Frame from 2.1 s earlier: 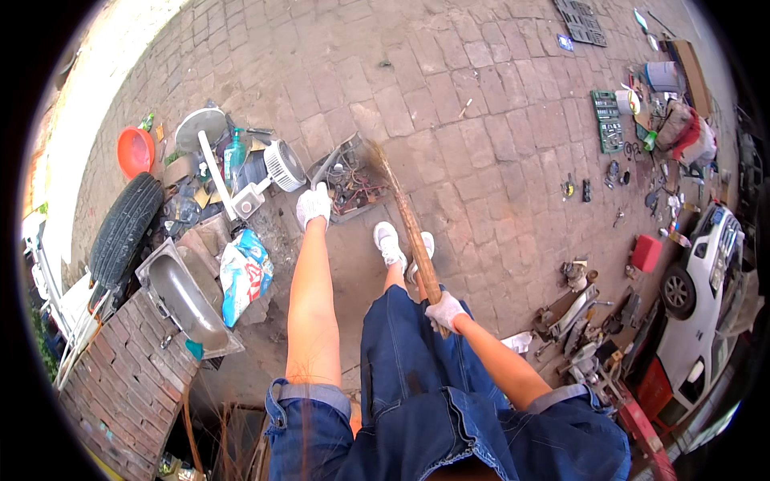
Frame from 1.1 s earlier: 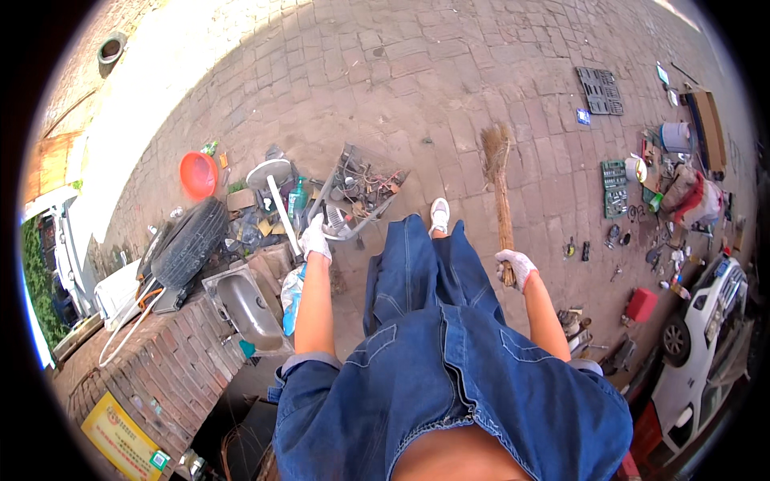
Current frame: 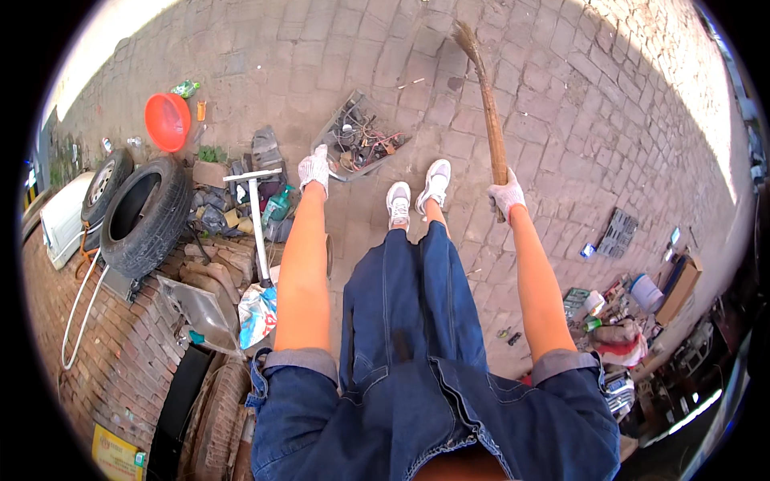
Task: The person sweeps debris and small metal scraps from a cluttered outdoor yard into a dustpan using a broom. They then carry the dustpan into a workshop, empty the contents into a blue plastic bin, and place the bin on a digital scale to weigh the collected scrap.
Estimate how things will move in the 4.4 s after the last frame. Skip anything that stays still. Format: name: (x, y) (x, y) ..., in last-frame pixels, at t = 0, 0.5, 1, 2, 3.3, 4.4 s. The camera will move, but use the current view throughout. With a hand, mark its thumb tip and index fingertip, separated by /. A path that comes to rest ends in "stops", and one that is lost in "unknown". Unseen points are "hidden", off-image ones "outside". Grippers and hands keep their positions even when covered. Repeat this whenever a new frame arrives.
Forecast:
straw broom: (490, 111) (440, 197) (498, 67) outside hidden hidden
metal dustpan with loop handle: (359, 138) (356, 141) (300, 126) hidden hidden hidden
left hand: (328, 142)/(333, 160) (326, 163)/(325, 165) (257, 150)/(270, 162) unknown
right hand: (492, 196)/(508, 174) (474, 298)/(483, 265) (531, 173)/(532, 163) outside unknown

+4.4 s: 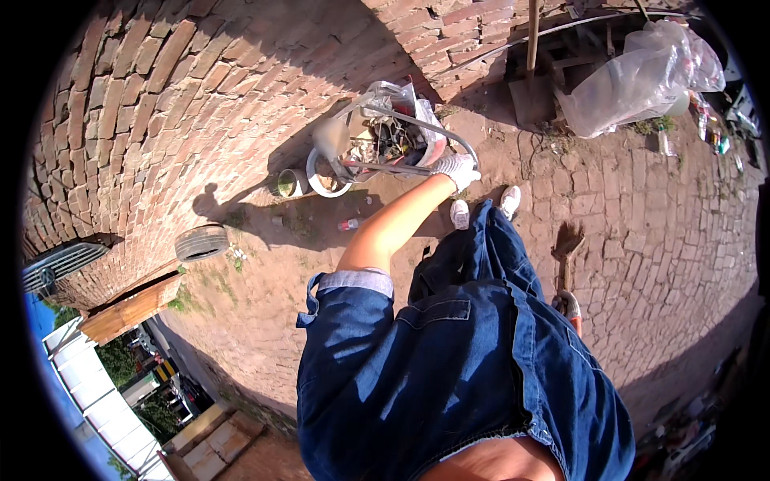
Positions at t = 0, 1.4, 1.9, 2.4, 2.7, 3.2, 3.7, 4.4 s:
straw broom: (565, 259) (516, 162) (451, 112) hidden hidden hidden hidden hidden
metal dustpan with loop handle: (379, 132) (340, 126) (353, 132) (382, 146) (387, 149) hidden hidden hidden
left hand: (479, 175)/(469, 166) (308, 168)/(296, 155) (315, 128)/(304, 124) (309, 114)/(298, 107) (299, 102)/(290, 97) (556, 250)/(565, 229) (586, 292)/(587, 281) (583, 445)/(584, 439)
right hand: (562, 288)/(563, 295) (530, 200)/(537, 204) (458, 135)/(464, 136) (396, 99)/(418, 89) (408, 88)/(425, 69) (515, 371)/(512, 370) (537, 398)/(537, 392) (515, 422)/(514, 420)

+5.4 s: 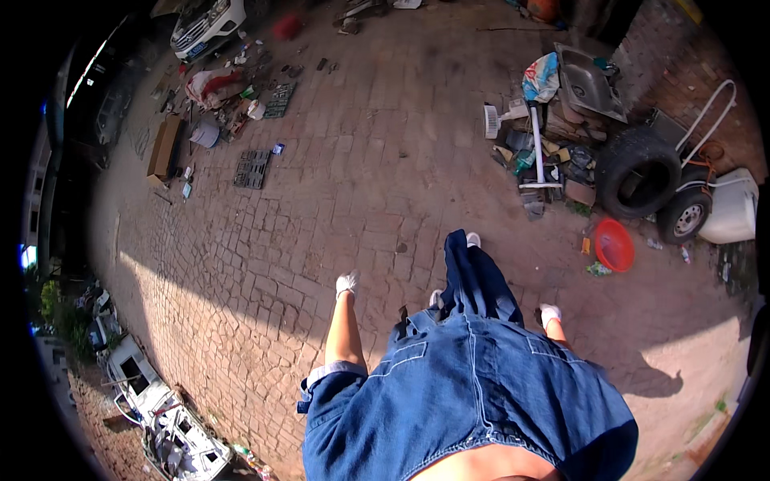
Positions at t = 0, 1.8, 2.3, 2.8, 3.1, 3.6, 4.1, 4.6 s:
clear plastic bag with beige item inside: hidden (709, 136) (709, 136) (709, 136) (709, 136) (709, 136) (707, 139) (715, 103)
left hand: (355, 273)/(355, 277) (508, 1)/(507, 3) (600, 8)/(599, 8) (644, 28)/(643, 30) (649, 31)/(648, 32) (688, 53)/(685, 54) (694, 66)/(692, 68) (708, 80)/(708, 83)
right hand: (537, 306)/(537, 307) (598, 20)/(598, 22) (620, 58)/(621, 60) (671, 74)/(668, 72) (699, 82)/(699, 82) (708, 106)/(707, 110) (710, 144)/(712, 151) (714, 95)/(713, 97)

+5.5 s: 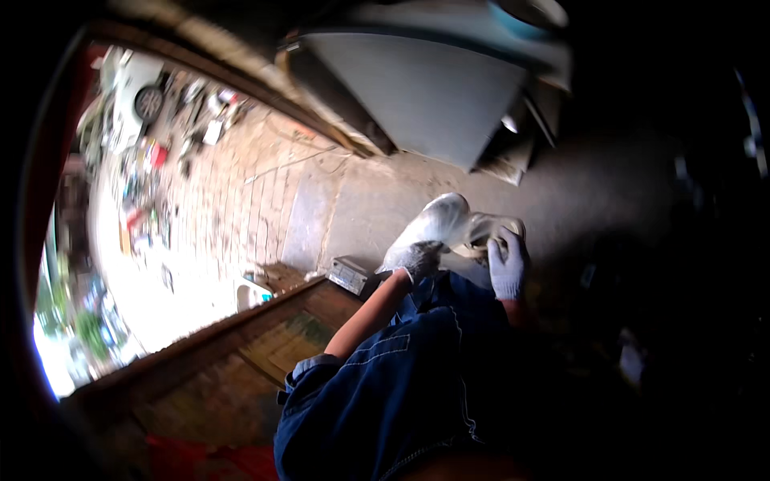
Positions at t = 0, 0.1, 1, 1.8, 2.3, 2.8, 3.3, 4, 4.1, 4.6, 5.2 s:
clear plastic bag with beige item inside: (451, 231) (409, 231) (202, 217) (176, 135) (183, 75) (214, 21) outside outside outside outside hidden
left hand: (437, 263)/(442, 249) (411, 265)/(413, 248) (184, 248)/(190, 247) (164, 143)/(169, 147) (177, 73)/(180, 75) (205, 11)/(207, 14) outside outside outside outside (288, 10)/(289, 12)
right hand: (492, 241)/(499, 230) (463, 233)/(469, 222) (205, 176)/(210, 178) (178, 129)/(180, 132) (184, 75)/(185, 77) (203, 36)/(205, 38) outside (252, 18)/(253, 22) (246, 19)/(247, 23) (234, 28)/(234, 28) (215, 67)/(216, 66)

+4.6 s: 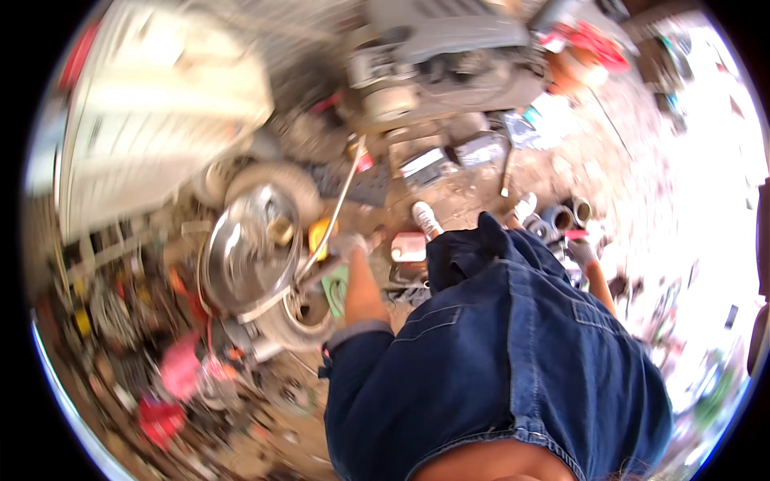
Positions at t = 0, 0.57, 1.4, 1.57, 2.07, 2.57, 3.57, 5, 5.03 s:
left hand: (365, 233)/(361, 238) (489, 149)/(487, 153) (638, 80)/(636, 84) (630, 68)/(626, 71) (616, 65)/(613, 67) outside outside outside outside
right hand: (566, 240)/(565, 242) (604, 259)/(602, 260) (680, 190)/(677, 191) (679, 168)/(676, 168) (672, 42)/(670, 43) (648, 13)/(647, 14) unknown

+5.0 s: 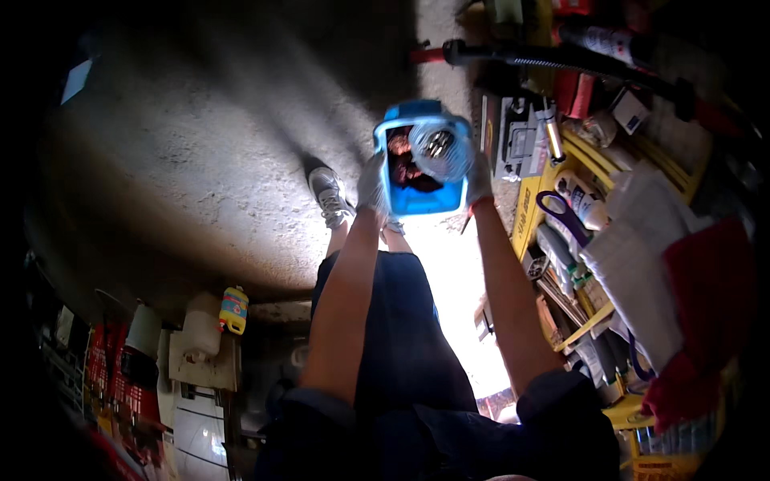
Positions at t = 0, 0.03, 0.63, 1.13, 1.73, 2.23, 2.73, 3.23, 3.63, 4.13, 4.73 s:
blue plastic bin of scrap metal: (421, 162) (430, 167) (152, 400) hidden hidden hidden hidden hidden hidden hidden hidden
left hand: (378, 152)/(391, 148) (377, 158)/(387, 155) (100, 405)/(98, 364) unknown
right hand: (472, 141)/(456, 151) (471, 153)/(456, 163) (204, 419)/(193, 383) unknown

